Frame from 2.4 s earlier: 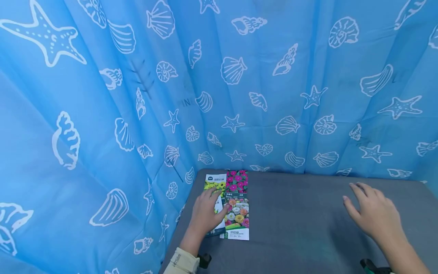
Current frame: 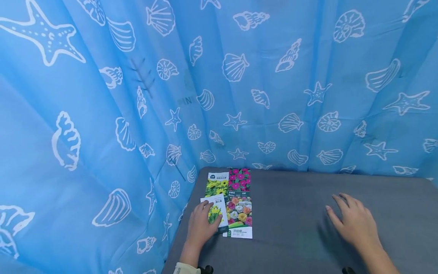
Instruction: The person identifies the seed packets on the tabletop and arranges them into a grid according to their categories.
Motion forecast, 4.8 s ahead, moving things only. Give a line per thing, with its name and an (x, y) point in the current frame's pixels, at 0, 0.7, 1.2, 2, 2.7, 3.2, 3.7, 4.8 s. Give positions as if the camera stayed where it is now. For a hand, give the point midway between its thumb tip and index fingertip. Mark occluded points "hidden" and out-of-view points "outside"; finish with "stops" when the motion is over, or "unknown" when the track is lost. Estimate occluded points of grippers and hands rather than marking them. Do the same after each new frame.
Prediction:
left hand: (222, 210) (219, 214) (219, 216) (219, 219) stops
right hand: (335, 203) (327, 205) (324, 206) (317, 209) (313, 210) (304, 211) (296, 215) (286, 215)

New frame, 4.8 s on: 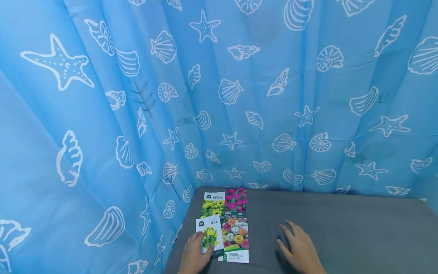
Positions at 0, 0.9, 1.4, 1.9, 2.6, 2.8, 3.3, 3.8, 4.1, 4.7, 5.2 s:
right hand: (282, 234) (280, 235) (277, 235) (272, 236) (262, 234) (258, 235) (253, 237) (246, 239) (242, 240) (236, 246) (233, 247)

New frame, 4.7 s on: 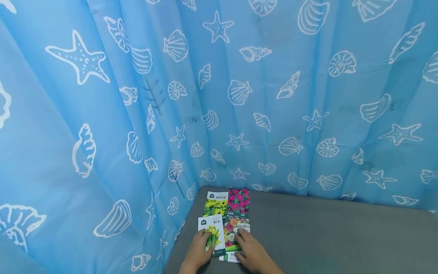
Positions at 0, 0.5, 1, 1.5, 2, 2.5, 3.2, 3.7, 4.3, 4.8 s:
seed packet with multicolored flowers: (236, 240) (236, 240) (236, 240) (236, 240) (236, 240) (236, 240) (238, 240) (242, 241) (246, 240) (248, 241)
left hand: (218, 241) (220, 244) (221, 245) (221, 245) (225, 245) (224, 244) (224, 244) (225, 245) (226, 247) (227, 248)
right hand: (238, 246) (234, 247) (235, 247) (234, 248) (234, 247) (234, 247) (236, 248) (241, 247) (245, 248) (247, 248)

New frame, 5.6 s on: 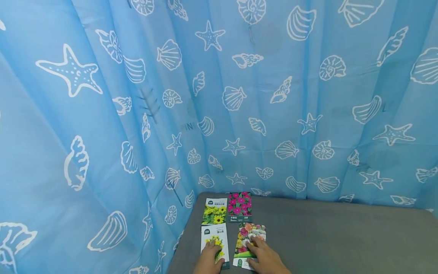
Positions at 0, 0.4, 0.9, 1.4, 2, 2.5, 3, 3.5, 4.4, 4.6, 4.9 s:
seed packet with multicolored flowers: (250, 246) (251, 246) (253, 246) (257, 245) (263, 245) (267, 245) (271, 246) (275, 246) (284, 249) (286, 250) (290, 252)
right hand: (250, 254) (250, 254) (251, 253) (255, 252) (262, 253) (265, 253) (270, 254) (273, 254) (282, 256) (283, 257) (289, 259)

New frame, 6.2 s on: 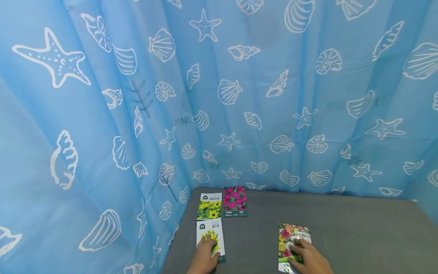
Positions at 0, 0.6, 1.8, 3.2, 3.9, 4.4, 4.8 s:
seed packet with multicolored flowers: (296, 248) (301, 250) (308, 252) (321, 255) stops
left hand: (223, 249) (223, 249) (223, 249) (223, 249) (226, 251) (228, 253) (231, 255)
right hand: (291, 257) (297, 257) (304, 257) (317, 261) (320, 262) stops

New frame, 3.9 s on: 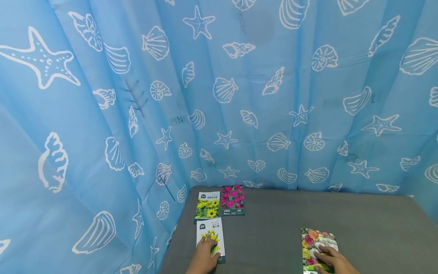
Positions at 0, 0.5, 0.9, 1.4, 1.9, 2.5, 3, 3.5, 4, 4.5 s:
white seed packet with yellow flower bouquet: (211, 241) (213, 242) (216, 243) (219, 244) (222, 244) (223, 245) (227, 246) (228, 246) (230, 247) (232, 246)
left hand: (224, 250) (226, 252) (229, 253) (232, 254) (235, 256) (236, 256) (240, 258) (241, 258) stops

